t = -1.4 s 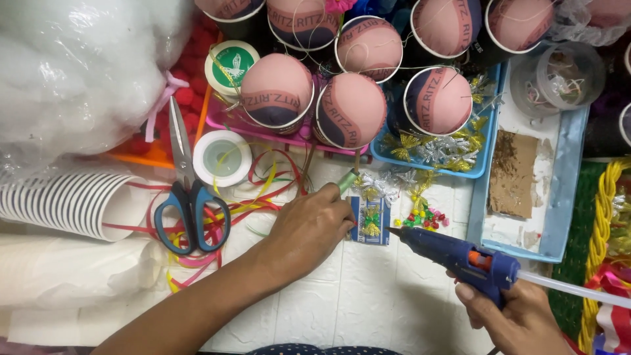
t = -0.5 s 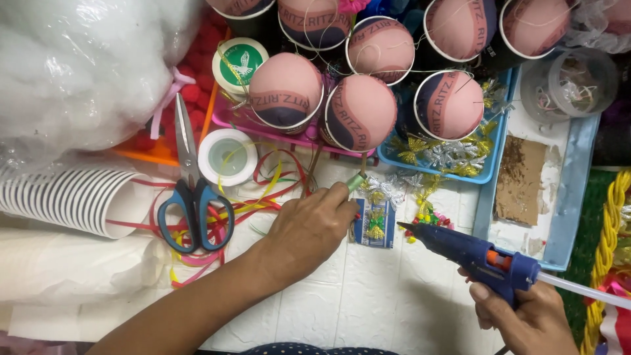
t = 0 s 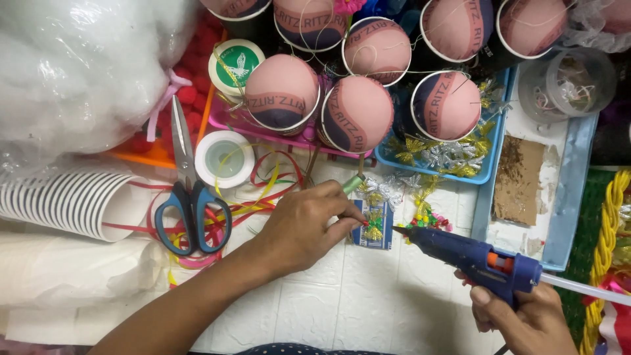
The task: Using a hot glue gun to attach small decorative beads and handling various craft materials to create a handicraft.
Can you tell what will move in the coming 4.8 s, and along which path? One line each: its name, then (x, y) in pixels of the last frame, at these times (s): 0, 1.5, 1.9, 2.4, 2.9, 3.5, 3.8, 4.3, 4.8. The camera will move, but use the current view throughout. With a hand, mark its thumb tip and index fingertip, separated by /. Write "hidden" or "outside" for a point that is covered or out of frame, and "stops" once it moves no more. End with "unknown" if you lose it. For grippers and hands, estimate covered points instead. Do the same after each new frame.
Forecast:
blue hot glue gun: (479, 260) (479, 270) (478, 270) (479, 269) (479, 266) (599, 218) (591, 216) (587, 219) (595, 221)
small red bead: (366, 224) (375, 229) (375, 231) (377, 232) (378, 230) (367, 227) hidden hidden hidden
left hand: (359, 222)/(362, 220) (366, 226)/(370, 225) (367, 227)/(371, 225) (368, 228)/(371, 228) (368, 227)/(373, 226) (363, 220)/(360, 223) (346, 217)/(349, 225) (348, 218)/(358, 228) (366, 223)/(370, 231)
right hand: (476, 287)/(462, 280) (474, 294)/(468, 302) (471, 295)/(473, 312) (473, 297)/(476, 323) (476, 291)/(471, 305) (591, 247)/(589, 244) (584, 243)/(580, 228) (580, 248)/(579, 241) (589, 252)/(590, 244)

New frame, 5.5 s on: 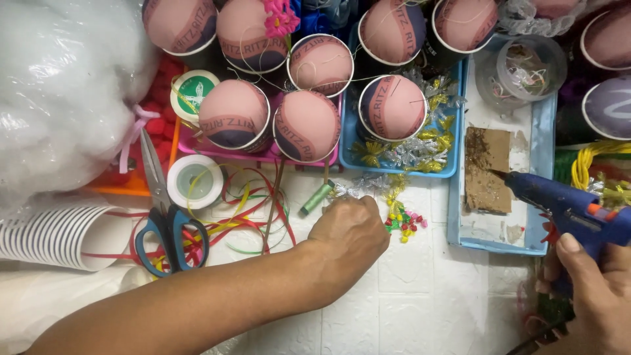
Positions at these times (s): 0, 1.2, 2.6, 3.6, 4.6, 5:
blue hot glue gun: (566, 206) (567, 218) (497, 235) (503, 235) (513, 237) (518, 243)
small yellow bead: (374, 229) (374, 229) (374, 229) (374, 229) (384, 230) (389, 230)
left hand: (347, 233)/(353, 247) (328, 223)/(340, 226) (329, 225)/(336, 231) (346, 226)/(339, 226) (373, 212)/(375, 219) (387, 231)/(382, 225)
right hand: (562, 237)/(561, 225) (561, 247)/(552, 247) (495, 261)/(484, 254) (500, 262)/(487, 253) (512, 267)/(498, 258) (515, 277)/(495, 270)

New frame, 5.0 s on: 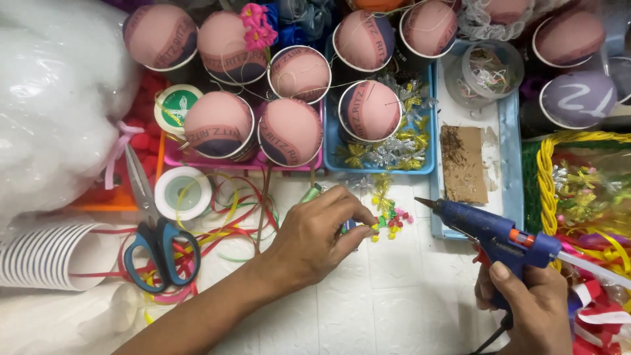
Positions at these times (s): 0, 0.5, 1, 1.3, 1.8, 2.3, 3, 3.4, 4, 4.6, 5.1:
blue hot glue gun: (495, 232) (461, 257) (452, 272) (439, 275) (457, 271) (466, 269) (457, 263) (453, 261) (435, 273) (431, 271) (428, 269)
small yellow bead: (375, 228) (337, 241) (329, 244) (324, 241) (318, 261) (319, 259) (312, 261) (309, 262) (327, 245) (335, 244) (334, 242)
left hand: (373, 228)/(368, 223) (329, 243)/(337, 239) (321, 244)/(333, 245) (316, 241)/(324, 240) (310, 260)/(311, 262) (310, 261)/(310, 264) (307, 262)/(306, 259) (302, 259)/(298, 266) (314, 239)/(316, 243) (319, 235)/(322, 249) (321, 233)/(322, 247)
right hand: (495, 263)/(477, 259) (465, 293)/(445, 280) (459, 308)/(439, 292) (442, 306)/(431, 288) (457, 304)/(443, 290) (462, 298)/(448, 285) (456, 294)/(441, 284) (452, 292)/(438, 286) (442, 303)/(433, 302) (438, 301)/(444, 320) (436, 297)/(427, 291)

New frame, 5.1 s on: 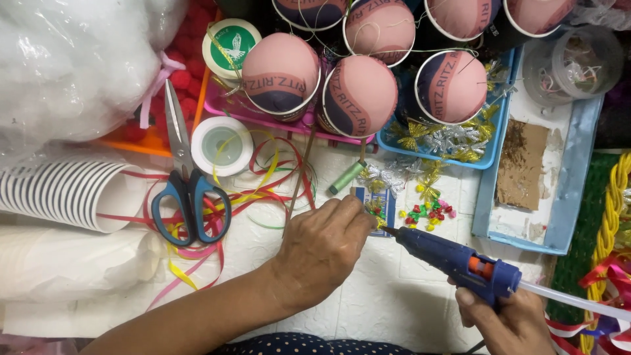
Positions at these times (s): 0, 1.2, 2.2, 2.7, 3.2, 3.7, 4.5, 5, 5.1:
blue hot glue gun: (457, 263) (457, 263) (462, 261) (461, 261) (459, 257) (480, 252) (474, 262) stops
left hand: (366, 211)/(364, 226) (372, 218)/(369, 224) (367, 218)/(370, 218) (376, 225)/(374, 222) (375, 226)/(375, 222) (366, 222)/(365, 220) (368, 220)/(368, 223) (375, 220)/(374, 223) (374, 220)/(376, 224)
right hand: (464, 292)/(452, 285) (461, 289)/(458, 312) (465, 286)/(453, 305) (465, 286)/(448, 282) (462, 282)/(446, 285) (480, 276)/(463, 282) (473, 290)/(458, 291) (471, 290)/(452, 280) (469, 291)/(453, 279)

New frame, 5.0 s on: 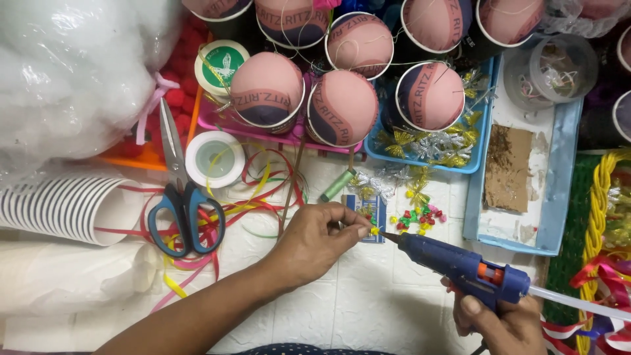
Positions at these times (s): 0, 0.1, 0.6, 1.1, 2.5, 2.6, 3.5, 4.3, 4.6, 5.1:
blue hot glue gun: (463, 269) (464, 269) (465, 271) (469, 273) (470, 270) (469, 270) (477, 262) (506, 256) stops
small yellow bead: (375, 231) (375, 230) (375, 231) (372, 234) (375, 233) (376, 233) (371, 229) (365, 223) stops
left hand: (367, 229)/(367, 232) (366, 229)/(368, 233) (368, 231)/(369, 230) (366, 234)/(368, 233) (370, 234)/(371, 232) (370, 233)/(371, 232) (366, 227)/(365, 228) (358, 222)/(355, 222) (357, 221)/(357, 222) (355, 223)/(352, 225)
right hand: (466, 296)/(448, 286) (464, 297)/(448, 285) (465, 298)/(449, 288) (468, 300)/(453, 286) (467, 294)/(465, 312) (466, 295)/(464, 312) (475, 284)/(459, 287) (500, 277)/(476, 279) stops

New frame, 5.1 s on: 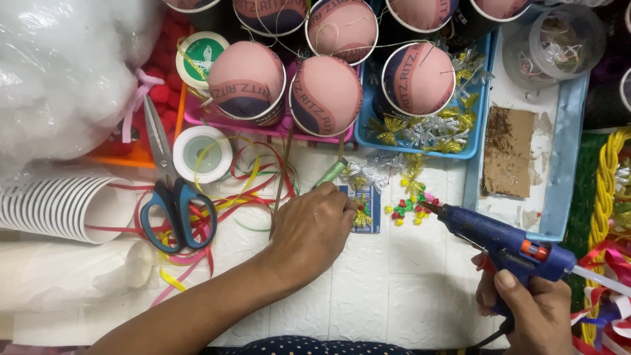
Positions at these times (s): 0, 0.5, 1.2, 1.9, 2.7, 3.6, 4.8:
blue hot glue gun: (507, 245) (506, 245) (465, 241) (438, 230) (449, 232) (440, 234) (478, 232)
right hand: (499, 265)/(478, 267) (500, 268)/(477, 266) (464, 265)/(447, 263) (437, 251)/(425, 256) (450, 258)/(435, 261) (441, 259)/(429, 262) (476, 256)/(458, 260)

